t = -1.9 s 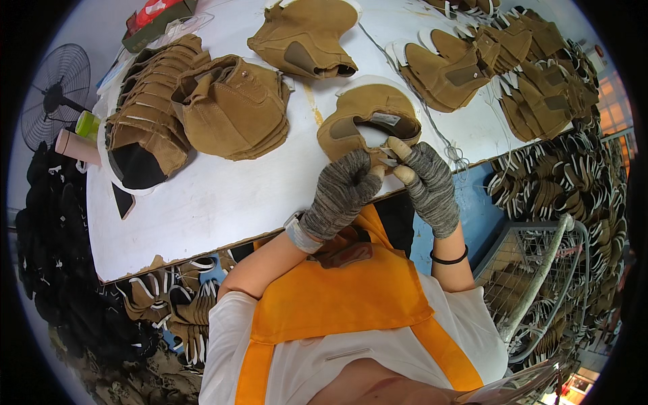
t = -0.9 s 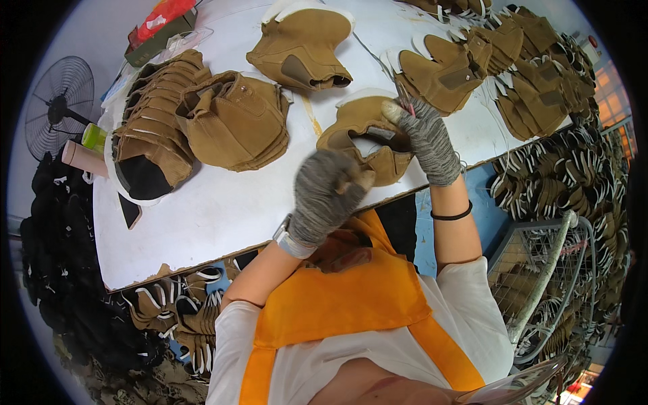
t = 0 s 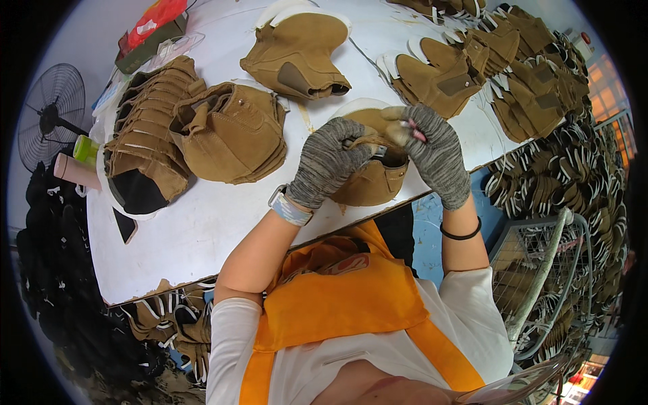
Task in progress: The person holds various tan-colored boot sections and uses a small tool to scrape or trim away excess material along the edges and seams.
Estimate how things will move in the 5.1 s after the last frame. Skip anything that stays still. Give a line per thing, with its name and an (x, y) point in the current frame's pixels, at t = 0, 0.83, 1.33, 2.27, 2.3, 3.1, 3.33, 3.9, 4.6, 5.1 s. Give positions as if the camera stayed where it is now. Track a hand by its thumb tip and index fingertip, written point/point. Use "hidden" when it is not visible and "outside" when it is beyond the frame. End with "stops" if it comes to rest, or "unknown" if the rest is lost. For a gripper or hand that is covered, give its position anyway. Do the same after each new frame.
tan boot upper: (373, 164) (374, 163) (374, 164) (372, 164) (372, 164) (374, 164) (373, 164) (375, 159) (343, 127) (392, 136)
pink thread snips: (414, 131) (434, 128) (388, 136) (388, 136) (388, 136) (390, 131) (386, 135) (427, 151) (405, 144) (405, 144)
left hand: (371, 153)/(363, 134) (376, 152)/(370, 135) (374, 151)/(367, 134) (375, 152)/(368, 136) (375, 152)/(368, 136) (375, 153)/(367, 136) (375, 153)/(369, 136) (367, 139)/(371, 132) (275, 96)/(292, 86) (386, 222)/(393, 213)
right hand: (391, 134)/(392, 122) (409, 122)/(408, 119) (394, 147)/(399, 138) (397, 142)/(401, 135) (397, 141)/(401, 134) (400, 133)/(402, 129) (396, 137)/(397, 131) (430, 156)/(435, 144) (418, 146)/(417, 138) (441, 142)/(414, 121)

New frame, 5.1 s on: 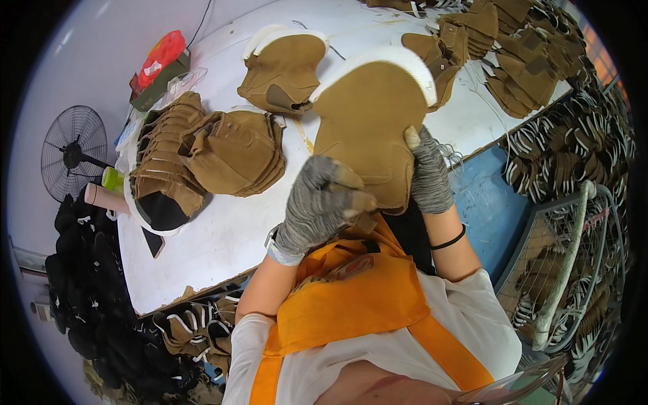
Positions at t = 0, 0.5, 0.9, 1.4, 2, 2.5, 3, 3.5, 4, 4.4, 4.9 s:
tan boot upper: (371, 132) (357, 156) (248, 136) (236, 133) (230, 141) (237, 144) (238, 140) (232, 140) (224, 141) stops
tan boot upper: (282, 69) (282, 69) (282, 69) (282, 69) (282, 69) (282, 69) (290, 70) (314, 69) (335, 82) (381, 54) (366, 120)
tan boot upper: hidden hidden hidden hidden hidden hidden hidden hidden hidden (310, 75) (330, 61)
small stack of tan boot uppers: hidden hidden hidden hidden hidden hidden hidden (290, 50) (291, 72) hidden hidden
left hand: (365, 210)/(369, 200) (323, 185)/(330, 159) (190, 191)/(194, 153) (196, 165)/(192, 151) (211, 119)/(190, 99) (226, 132)/(207, 113) (214, 144)/(194, 133) (214, 140)/(190, 132) (325, 117)/(305, 74) (328, 117)/(306, 80) (292, 121)/(320, 107)
right hand: (414, 128)/(393, 114) (401, 143)/(378, 134) (279, 121)/(261, 110) (270, 112)/(268, 108) (196, 84)/(204, 77) (221, 112)/(222, 106) (328, 105)/(326, 84) (353, 36)/(355, 35) (386, 90)/(380, 79) (438, 70)/(437, 58) (427, 111)/(441, 92)

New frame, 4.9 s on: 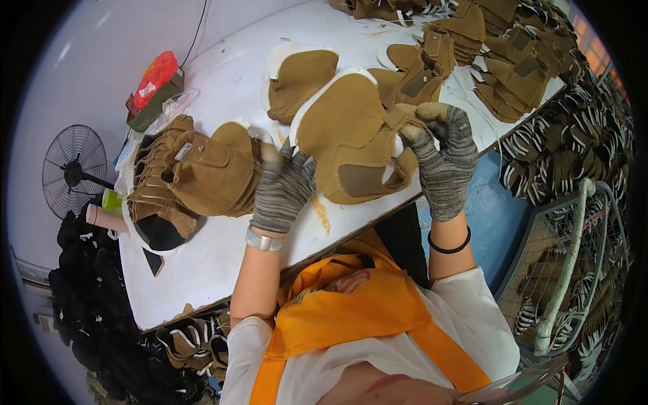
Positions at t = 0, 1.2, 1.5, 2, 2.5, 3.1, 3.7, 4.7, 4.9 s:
tan boot upper: (349, 140) (313, 165) (308, 165) (311, 161) (335, 169) (337, 168) (334, 172) stops
pink thread snips: (372, 155) (372, 155) (390, 148) (423, 136) hidden hidden hidden (414, 168) (417, 168)
left hand: (274, 147)/(302, 131) (294, 179)/(293, 156) (288, 179)/(284, 158) (291, 177)/(284, 155) (320, 188)/(302, 165) (330, 194)/(312, 171) (328, 194)/(311, 171) (316, 191)/(306, 170) (315, 192)/(306, 170)
right hand: (404, 130)/(418, 110) (397, 164)/(395, 152) (386, 161)/(388, 146) (420, 139)/(409, 144) (401, 172)/(386, 185) (400, 176)/(386, 176) (397, 176)/(380, 179) (431, 161)/(396, 167) (433, 160)/(400, 164)

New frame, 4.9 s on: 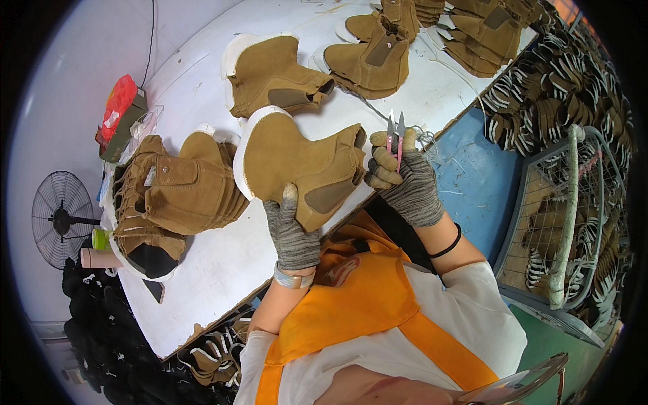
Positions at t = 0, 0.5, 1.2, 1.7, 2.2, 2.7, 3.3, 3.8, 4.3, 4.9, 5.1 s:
tan boot upper: (301, 165) (300, 166) (300, 167) (300, 168) (299, 168) (303, 167) (307, 171) (304, 164) (317, 161) (296, 149) (293, 149)
pink thread snips: (395, 142) (392, 147) (367, 151) (364, 152) (354, 155) (383, 124) (350, 130) stops
right hand: (412, 129)/(376, 141) (413, 137)/(378, 162) (361, 162)/(358, 136) (358, 164)/(358, 140) (355, 163)/(349, 144) (386, 133)/(388, 121) (357, 152)/(357, 148) (399, 131)/(378, 136) (415, 130)/(394, 129) (387, 135)/(379, 121) (355, 170)/(341, 151)

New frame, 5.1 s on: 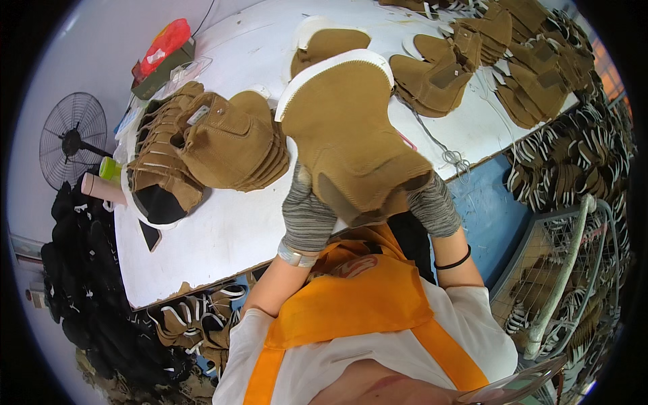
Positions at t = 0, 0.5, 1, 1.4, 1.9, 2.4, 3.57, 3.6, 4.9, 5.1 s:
tan boot upper: (349, 137) (353, 153) (363, 133) (352, 116) (374, 117) (147, 181) (195, 150) (198, 148) (220, 131) (220, 131)
tan boot upper: (329, 43) (329, 43) (329, 43) (329, 43) (329, 43) (329, 43) (329, 43) (329, 43) (355, 73) (359, 80)
left hand: (304, 169)/(322, 148) (290, 173)/(315, 149) (279, 162)/(314, 136) (284, 157)/(307, 134) (302, 147)/(337, 119) (177, 199)/(181, 160) (209, 103)/(177, 81) (212, 107)/(181, 85) (308, 102)/(306, 106) (321, 84)/(325, 92)
right hand: (403, 174)/(389, 154) (391, 193)/(399, 155) (425, 145)/(411, 128) (428, 135)/(405, 116) (464, 125)/(422, 106) (327, 92)/(314, 68) (194, 69)/(193, 83) (198, 74)/(197, 91) (404, 78)/(398, 73) (414, 82)/(408, 81)

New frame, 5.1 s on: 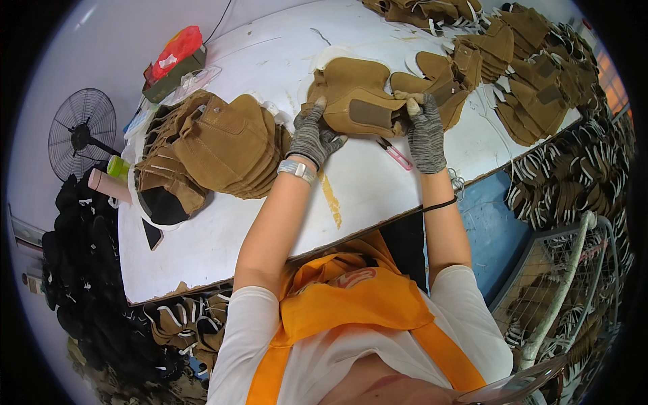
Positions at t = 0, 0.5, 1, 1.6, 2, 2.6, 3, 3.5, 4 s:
tan boot upper: (356, 97) (377, 89) (354, 133) (322, 108) (313, 113) (312, 116) (318, 118) (319, 115) (314, 114)
small stack of tan boot uppers: (318, 83) (310, 75) (341, 68) stops
left hand: (321, 100)/(326, 107) (306, 95)/(302, 96) (307, 122)/(336, 109) (312, 160)/(316, 124) (284, 152)/(305, 126) (289, 144)/(311, 122) (296, 146)/(309, 123) (297, 148)/(310, 125) (296, 142)/(302, 120)
right hand: (410, 100)/(404, 98) (440, 95)/(431, 90) (413, 141)/(410, 126) (394, 165)/(398, 151) (399, 159)/(382, 164) (389, 151)/(397, 131) (392, 170)/(391, 155) (404, 147)/(402, 142) (396, 158)/(404, 151)

